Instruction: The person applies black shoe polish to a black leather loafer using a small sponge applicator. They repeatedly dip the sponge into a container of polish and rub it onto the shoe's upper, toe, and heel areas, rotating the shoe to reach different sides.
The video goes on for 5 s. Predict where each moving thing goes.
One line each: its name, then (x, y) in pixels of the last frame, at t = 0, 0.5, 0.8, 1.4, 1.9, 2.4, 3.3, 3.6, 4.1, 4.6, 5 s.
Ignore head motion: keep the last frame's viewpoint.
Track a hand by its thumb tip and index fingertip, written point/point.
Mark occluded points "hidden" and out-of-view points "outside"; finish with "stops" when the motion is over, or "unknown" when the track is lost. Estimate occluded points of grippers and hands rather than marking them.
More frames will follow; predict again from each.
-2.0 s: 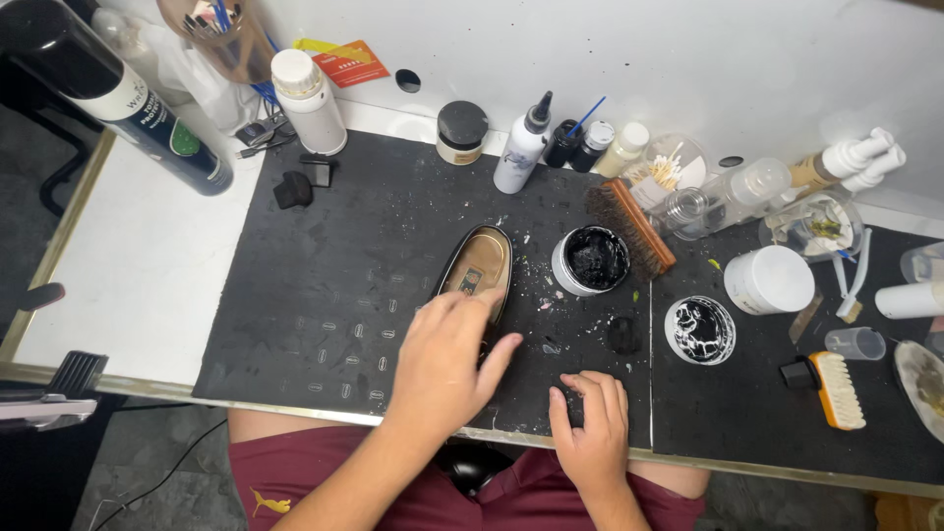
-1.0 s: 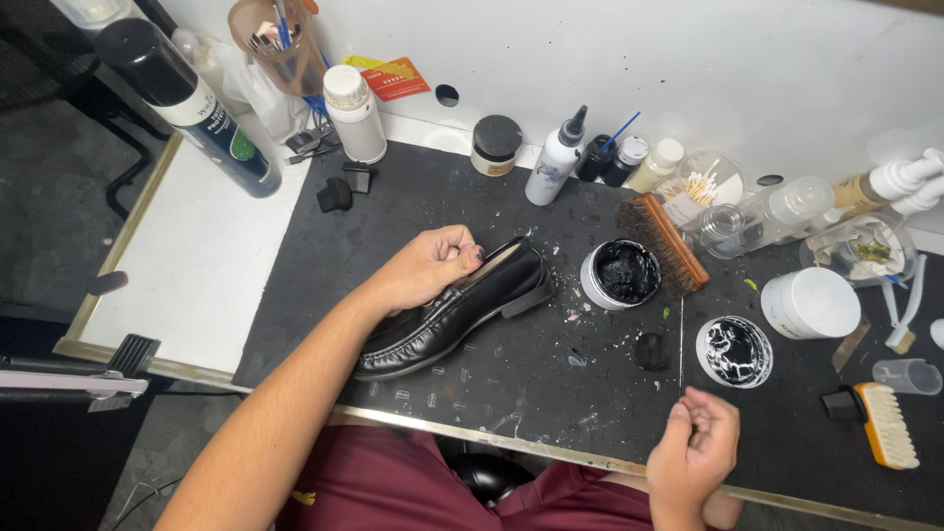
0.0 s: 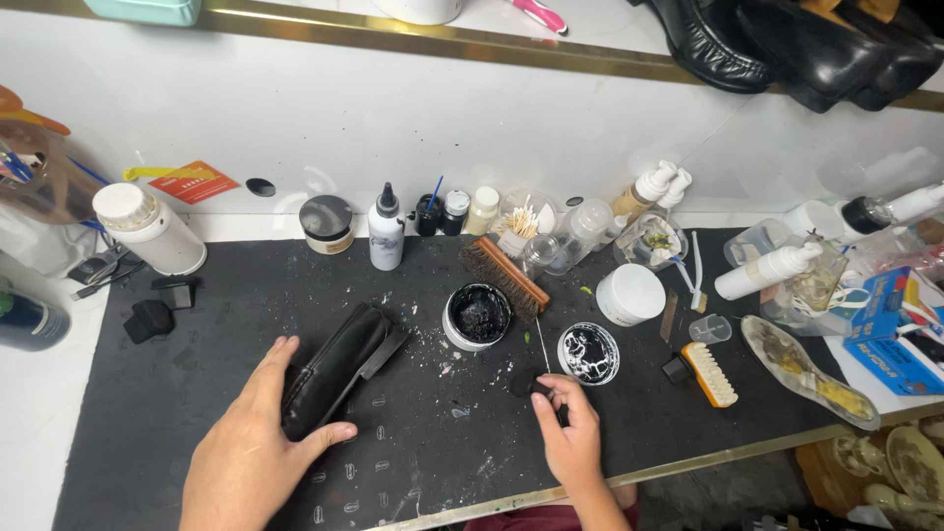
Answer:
black leather loafer: (327, 381) (333, 400) (321, 445) (335, 434) (317, 445) (315, 445) (318, 449) (322, 476) (313, 472) stops
small black sponge applicator: (528, 383) (558, 380) (544, 389) (556, 392) (554, 335) (521, 304) (485, 310) (474, 363) (425, 380) (405, 390) (410, 376)
left hand: (359, 427)/(286, 335) (372, 432)/(314, 333) (397, 394)/(342, 312) (414, 393)/(365, 321) (382, 382)/(342, 325) (382, 379)/(343, 325) (379, 373)/(347, 326) (379, 391)/(351, 352) (364, 386)/(355, 359) stops
right hand: (536, 398)/(540, 380) (570, 395)/(573, 374) (567, 405)/(562, 383) (561, 402)/(566, 375) (567, 337)/(558, 316) (518, 314)/(522, 289) (486, 318)/(483, 298) (487, 363)/(477, 344) (424, 390)/(421, 369) (400, 390)/(400, 369) (405, 386)/(404, 363)

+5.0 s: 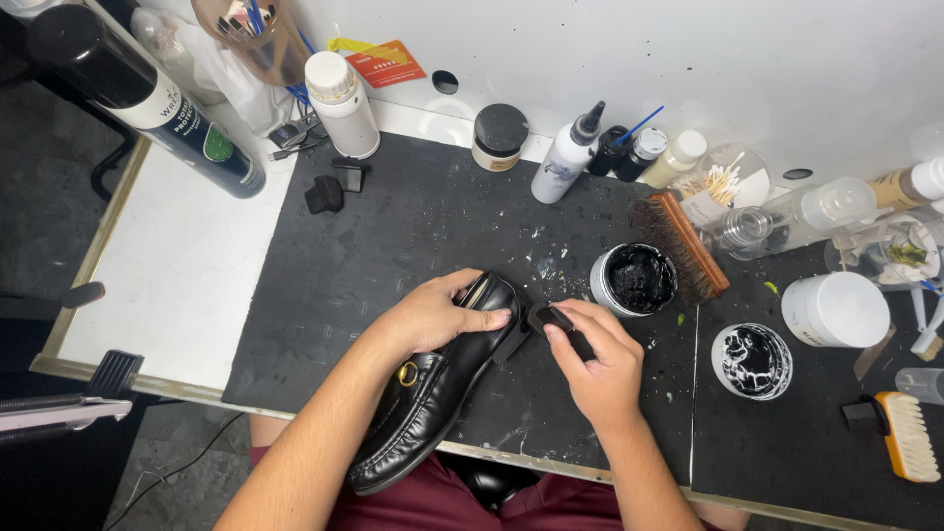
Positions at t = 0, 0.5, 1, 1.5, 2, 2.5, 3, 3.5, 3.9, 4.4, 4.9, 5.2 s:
black leather loafer: (440, 379) (440, 377) (438, 377) (438, 375) (436, 375) (428, 389) (425, 384) (462, 377) (462, 375) (464, 380) stops
small black sponge applicator: (556, 324) (550, 325) (540, 335) (531, 343) (530, 345) (591, 349) (583, 350) (665, 288) (646, 279) (543, 343) (531, 348) (535, 340)
left hand: (508, 322)/(497, 290) (506, 320)/(496, 288) (503, 320)/(491, 288) (503, 318)/(493, 287) (505, 318)/(492, 284) (492, 359)/(473, 313) (478, 336)/(474, 316) (514, 323)/(505, 306) (511, 323)/(497, 309) stops
right hand: (549, 333)/(556, 311) (546, 334)/(551, 315) (535, 347)/(541, 328) (527, 354)/(533, 336) (533, 353)/(541, 337) (595, 358)/(600, 340) (588, 361)/(595, 341) (667, 295)/(677, 278) (644, 288)/(652, 268) (547, 352)/(553, 328) (536, 356)/(542, 337) (541, 351)/(547, 333)

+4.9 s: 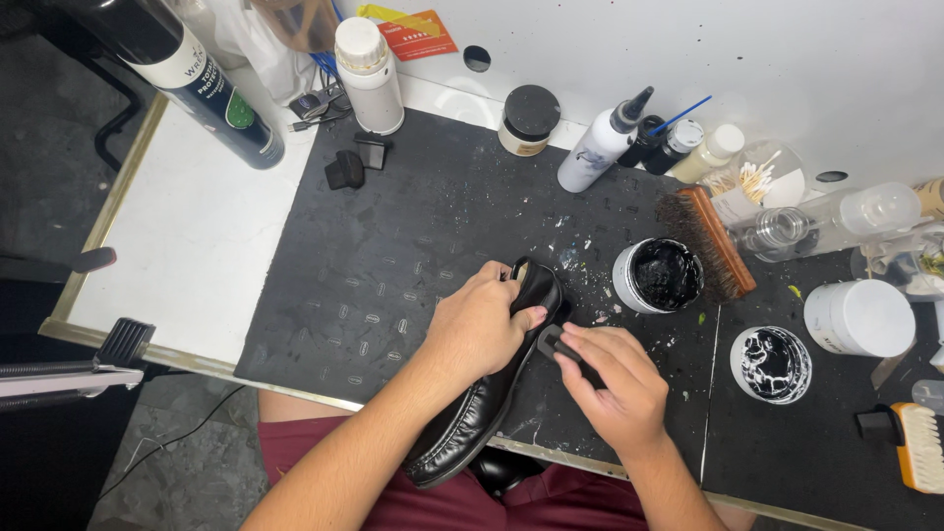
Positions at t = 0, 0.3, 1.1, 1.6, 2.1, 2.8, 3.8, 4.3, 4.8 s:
small black sponge applicator: (558, 344) (562, 336) (562, 336) (561, 341) (553, 350) (561, 337) (611, 361) stops
right hand: (562, 352)/(570, 333) (566, 347)/(575, 330) (565, 346)/(573, 329) (562, 351)/(572, 334) (555, 357)/(564, 338) (564, 351)/(571, 332) (643, 392)/(657, 364) (569, 362)/(551, 314) (553, 393)/(531, 359)

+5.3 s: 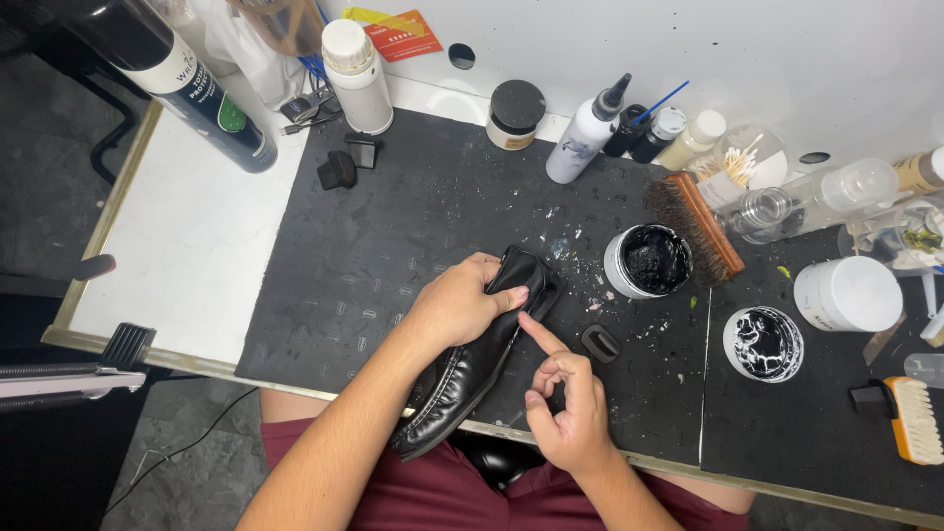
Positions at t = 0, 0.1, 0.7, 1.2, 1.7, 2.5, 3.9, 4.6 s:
small black sponge applicator: (600, 344) (600, 344) (600, 344) (600, 344) (599, 339) (550, 332) (636, 280) (554, 327)
right hand: (533, 388)/(549, 369) (531, 393)/(547, 371) (564, 393)/(575, 371) (618, 424)/(630, 392) (594, 346)/(605, 327) (552, 338)/(559, 317) (632, 288)/(645, 267) (559, 331)/(567, 310)

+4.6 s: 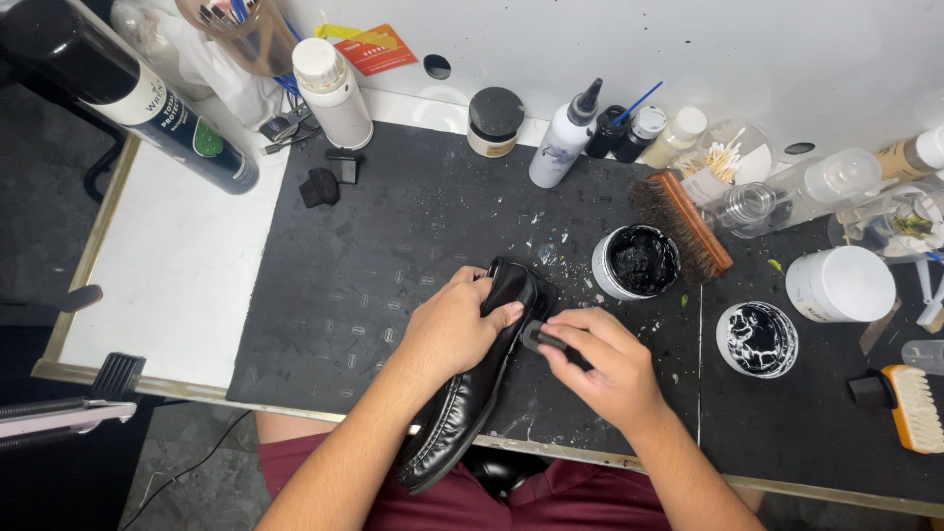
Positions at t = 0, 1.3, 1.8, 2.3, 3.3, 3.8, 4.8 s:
small black sponge applicator: (541, 338) (569, 290) (540, 331) (532, 354) (517, 371) (527, 375) (541, 396)
right hand: (548, 340)/(554, 319) (564, 296)/(569, 280) (543, 337)/(548, 318) (533, 361)/(539, 340) (522, 372)/(528, 354) (532, 379)/(532, 357) (544, 398)/(511, 352)

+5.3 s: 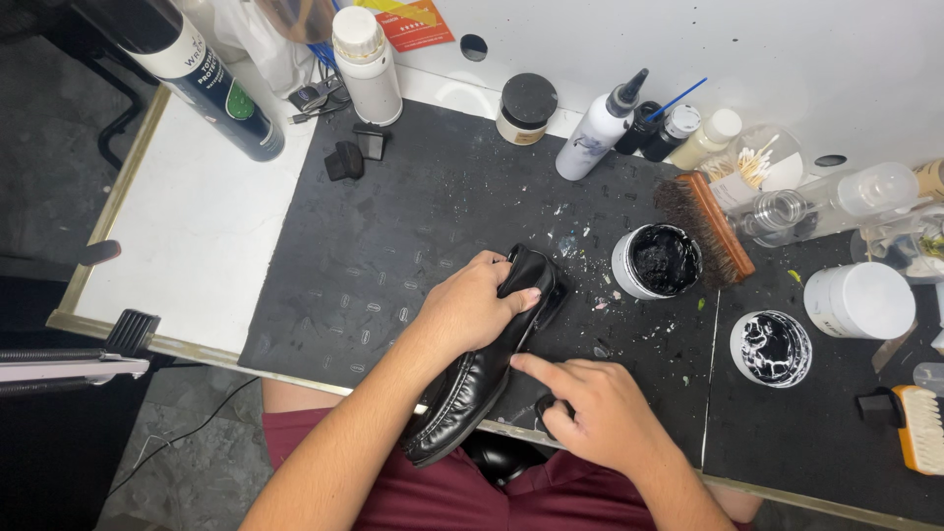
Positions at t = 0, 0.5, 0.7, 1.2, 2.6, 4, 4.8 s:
black leather loafer: (485, 358) (484, 360) (483, 357) (486, 364) (497, 343) (499, 311) (493, 324)
small black sponge applicator: (549, 407) (549, 415) (544, 451) (654, 389) stops
left hand: (536, 295)/(521, 284) (535, 296)/(518, 287) (533, 295)/(515, 286) (520, 297)/(496, 286) (509, 325)/(493, 320) (503, 321)/(473, 326) (512, 300)/(497, 299)
right hand: (557, 399)/(521, 349) (554, 411)/(517, 356) (552, 428)/(508, 372) (678, 376)/(679, 343) (546, 399)/(523, 362) (543, 377)/(527, 338) (548, 347)/(537, 308)

